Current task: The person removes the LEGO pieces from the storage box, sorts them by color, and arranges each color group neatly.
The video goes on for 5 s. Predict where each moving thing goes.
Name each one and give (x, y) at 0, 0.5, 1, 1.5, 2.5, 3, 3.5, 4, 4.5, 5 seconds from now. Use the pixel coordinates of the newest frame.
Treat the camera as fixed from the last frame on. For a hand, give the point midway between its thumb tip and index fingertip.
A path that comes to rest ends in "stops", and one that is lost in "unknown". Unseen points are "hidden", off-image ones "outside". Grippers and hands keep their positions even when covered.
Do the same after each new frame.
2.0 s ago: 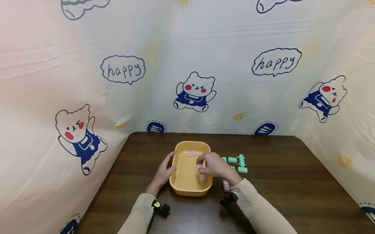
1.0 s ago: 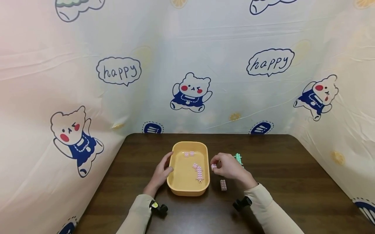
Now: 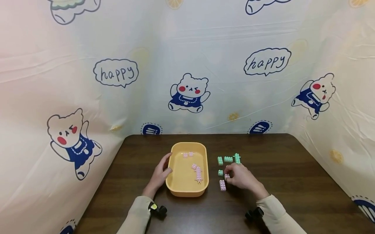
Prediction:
right hand: (221, 178) (223, 181) (224, 182) (223, 182) (223, 175) (208, 162) (197, 157) (191, 159) (183, 161) (184, 164)

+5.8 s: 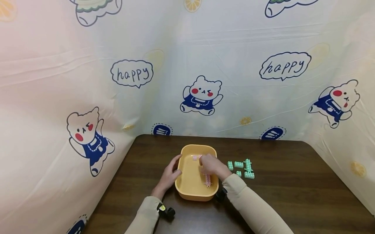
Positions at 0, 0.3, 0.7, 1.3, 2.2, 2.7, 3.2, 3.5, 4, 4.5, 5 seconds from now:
small pink square LEGO brick: hidden hidden hidden hidden (203, 166) (210, 163) (220, 163) (227, 165) (236, 168) (246, 176) (249, 183)
right hand: (197, 169) (198, 170) (198, 170) (196, 169) (197, 166) (203, 163) (213, 164) (220, 165) (230, 168) (240, 177) (244, 183)

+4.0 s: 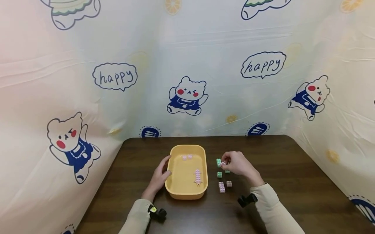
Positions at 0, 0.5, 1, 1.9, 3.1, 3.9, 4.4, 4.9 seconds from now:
small pink square LEGO brick: (223, 164) (233, 171) (236, 178) (237, 180) (237, 182) (237, 182) (237, 182) hidden
right hand: (217, 165) (227, 172) (231, 178) (232, 181) (232, 182) (233, 172) (212, 155) (191, 148)

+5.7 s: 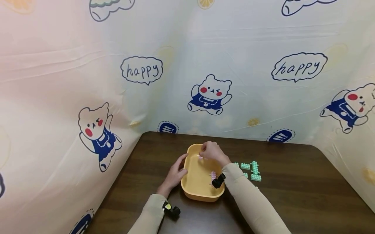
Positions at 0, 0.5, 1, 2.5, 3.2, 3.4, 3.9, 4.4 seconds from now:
small pink square LEGO brick: (200, 157) (200, 157) (200, 158) (201, 156) (212, 153) (217, 154) (231, 156) (245, 161)
right hand: (195, 153) (193, 155) (193, 157) (195, 157) (207, 154) (211, 154) (226, 157) (240, 162)

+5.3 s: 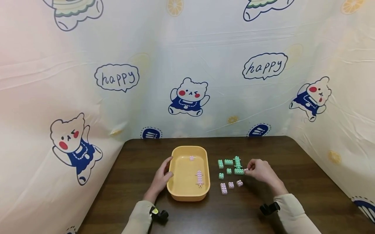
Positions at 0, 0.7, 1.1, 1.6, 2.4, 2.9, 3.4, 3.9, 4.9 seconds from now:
small pink square LEGO brick: (246, 170) (249, 179) (249, 180) stops
right hand: (242, 172) (245, 179) (245, 181) (245, 182) (245, 182) (237, 165) (216, 154) (195, 150) (187, 153)

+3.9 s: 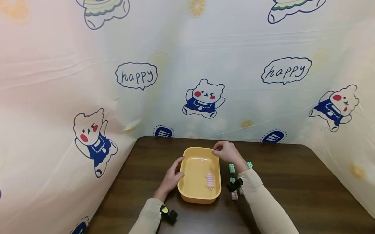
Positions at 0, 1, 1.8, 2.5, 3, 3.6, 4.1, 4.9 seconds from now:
small pink square LEGO brick: (202, 160) (202, 160) (200, 160) hidden hidden (201, 158) (206, 156) (227, 163)
right hand: (208, 152) (199, 154) (197, 160) (197, 161) (195, 162) (195, 159) (201, 157) (222, 165)

